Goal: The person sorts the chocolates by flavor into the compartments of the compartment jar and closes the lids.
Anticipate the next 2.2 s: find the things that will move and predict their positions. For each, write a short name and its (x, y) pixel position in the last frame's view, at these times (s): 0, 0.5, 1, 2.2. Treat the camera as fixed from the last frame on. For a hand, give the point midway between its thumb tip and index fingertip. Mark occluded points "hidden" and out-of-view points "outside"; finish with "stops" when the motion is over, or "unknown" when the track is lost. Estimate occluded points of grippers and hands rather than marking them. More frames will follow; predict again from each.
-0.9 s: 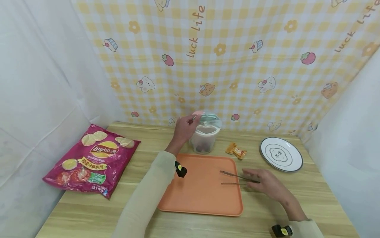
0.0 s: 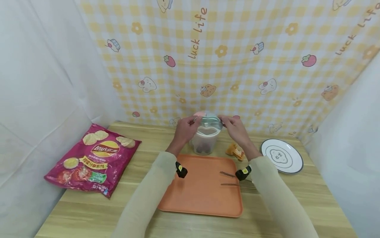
mint green jar flip lid: (211, 121) (209, 120) (208, 124) (207, 131)
left hand: (199, 119) (198, 120) (200, 123) (200, 129)
right hand: (218, 116) (216, 122) (214, 124) (214, 127)

